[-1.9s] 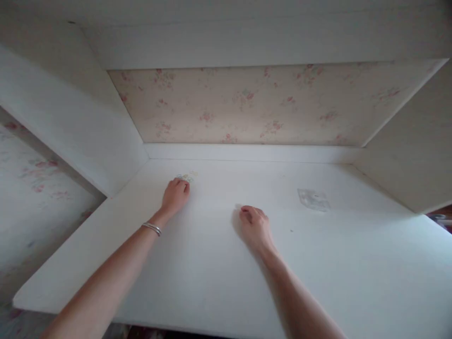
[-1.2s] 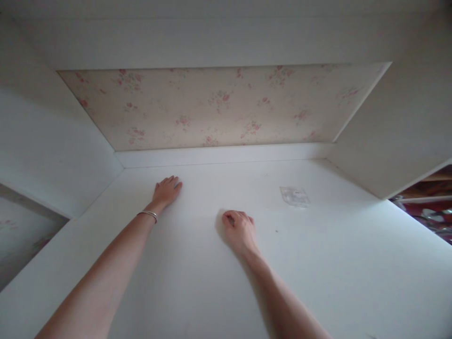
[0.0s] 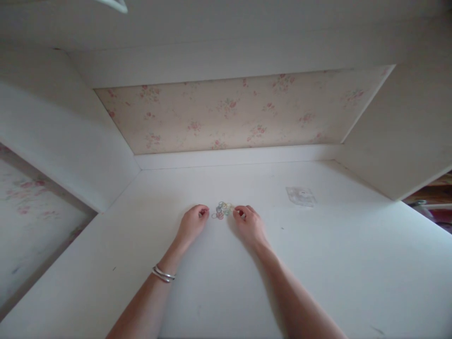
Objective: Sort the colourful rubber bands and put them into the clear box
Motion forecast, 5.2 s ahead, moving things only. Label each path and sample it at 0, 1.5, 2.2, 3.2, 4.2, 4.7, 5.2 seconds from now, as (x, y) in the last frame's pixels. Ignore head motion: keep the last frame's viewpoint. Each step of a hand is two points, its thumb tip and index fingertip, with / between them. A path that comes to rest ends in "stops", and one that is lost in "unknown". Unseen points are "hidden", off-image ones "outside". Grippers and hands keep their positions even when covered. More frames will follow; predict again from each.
left hand: (207, 211)/(210, 211) (218, 221)/(222, 216) (220, 224)/(223, 219) (219, 221)/(221, 223) (204, 224)/(206, 227) stops
right hand: (237, 211)/(233, 210) (235, 216)/(232, 215) (235, 220)/(235, 225) (232, 218)/(230, 221) (214, 211)/(214, 214) (217, 218)/(216, 221) (219, 238)/(216, 240)

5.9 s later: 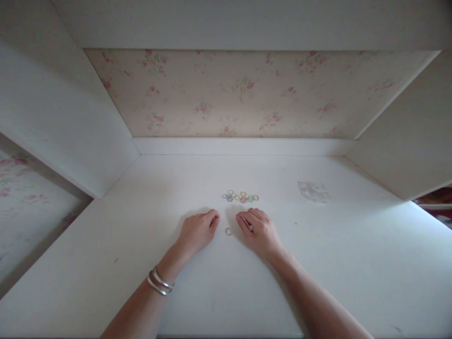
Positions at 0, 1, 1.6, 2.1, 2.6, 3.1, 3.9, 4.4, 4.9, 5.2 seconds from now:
pink rubber band: hidden (246, 202) (231, 229) (229, 231) (229, 231) (229, 231) (229, 231) (229, 231) hidden hidden
pink rubber band: hidden hidden (242, 204) (242, 204) (242, 204) (242, 204) (243, 204) (233, 205) (229, 231) (229, 231)
left hand: (218, 218)/(217, 220) (218, 218)/(218, 220) (218, 219)/(217, 221) (218, 219)/(217, 221) (218, 218)/(217, 221) (220, 217)/(220, 219) (244, 206)/(243, 207) (234, 206)/(234, 208) (228, 233)/(230, 234) (227, 235)/(229, 235)
right hand: (240, 218)/(237, 220) (246, 204)/(243, 205) (235, 231)/(229, 233) (234, 233)/(228, 236) (235, 234)/(228, 238) (258, 203)/(254, 205) (259, 202)/(254, 204) (258, 202)/(253, 204) (271, 193)/(266, 194) (266, 194)/(263, 194)

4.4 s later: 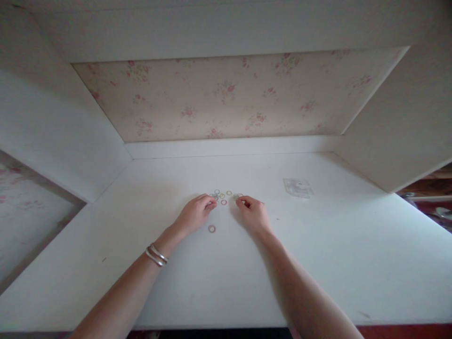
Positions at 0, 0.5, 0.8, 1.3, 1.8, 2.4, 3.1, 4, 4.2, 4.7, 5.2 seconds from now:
pink rubber band: (215, 203) (211, 228) (211, 228) (212, 231) (211, 231) (211, 231) hidden hidden hidden hidden hidden
pink rubber band: (240, 196) (240, 196) (240, 196) (240, 198) (245, 197) (217, 221) (210, 229) hidden hidden hidden hidden
left hand: (216, 204)/(216, 206) (209, 230)/(212, 232) (209, 232)/(211, 232) (209, 232)/(212, 231) (205, 225)/(208, 225) (203, 222)/(207, 224) (201, 225)/(209, 224) (224, 206)/(227, 204) (225, 204)/(226, 205) (217, 206)/(219, 208) (205, 232)/(210, 232)
right hand: (239, 200)/(236, 202) (251, 191)/(249, 192) (247, 192)/(246, 193) (242, 199)/(239, 198) (246, 199)/(242, 198) (222, 222)/(216, 224) (218, 233)/(209, 233) (235, 202)/(233, 203) (235, 203)/(232, 204) (234, 204)/(231, 206) (228, 210)/(223, 206)

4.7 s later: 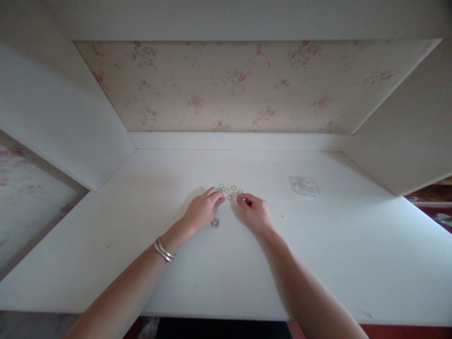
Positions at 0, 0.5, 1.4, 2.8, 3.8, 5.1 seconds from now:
pink rubber band: (230, 197) (230, 198) (214, 222) stops
yellow rubber band: (248, 194) (248, 194) (248, 194) (248, 194) (247, 195) (225, 220)
left hand: (222, 200)/(224, 202) (210, 225)/(214, 225) (205, 215)/(208, 217) (206, 215)/(209, 216) (206, 216)/(208, 219) (207, 204)/(209, 205)
right hand: (240, 199)/(236, 200) (233, 205)/(228, 200) (228, 213)/(224, 215) (221, 219)/(216, 223) (249, 202)/(246, 205) (238, 203)/(234, 205)

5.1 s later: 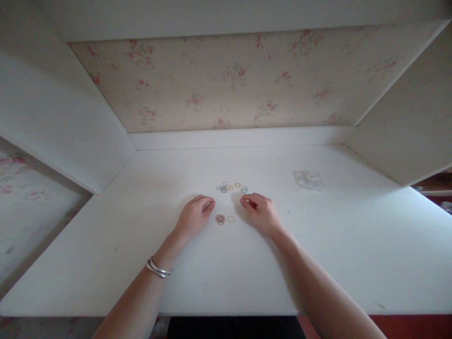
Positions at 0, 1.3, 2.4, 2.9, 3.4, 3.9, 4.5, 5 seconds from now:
yellow rubber band: (231, 187) (229, 214) (231, 218) (231, 218) (231, 218) hidden hidden hidden
yellow rubber band: (237, 185) (237, 185) (237, 185) (237, 186) (241, 192) (231, 217) stops
left hand: (212, 202)/(214, 203) (227, 213)/(228, 214) (209, 199)/(210, 200) (209, 200)/(210, 202) (209, 201)/(210, 204) (208, 201)/(211, 203) (218, 199)/(221, 200) (230, 189)/(231, 189)
right hand: (243, 200)/(239, 202) (245, 198)/(241, 200) (241, 195)/(239, 197) (239, 192)/(237, 193) (243, 194)/(241, 194) (235, 218)/(230, 219) (245, 201)/(242, 202) (250, 196)/(246, 197)

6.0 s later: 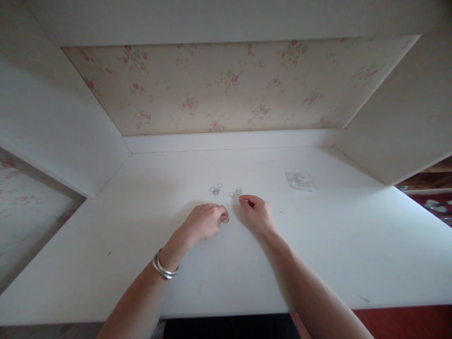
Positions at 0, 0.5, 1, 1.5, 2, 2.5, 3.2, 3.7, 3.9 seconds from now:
yellow rubber band: (232, 194) (232, 194) (232, 194) (234, 197) (226, 218) stops
left hand: (224, 218)/(227, 222) (209, 199)/(210, 200) stops
right hand: (243, 199)/(238, 200) (238, 203)/(233, 198) (234, 204)/(231, 197) (233, 205)/(233, 208) (229, 219)/(227, 222) (228, 221)/(225, 224) (228, 217)/(229, 217) (226, 197)/(222, 193) (218, 193)/(216, 192)

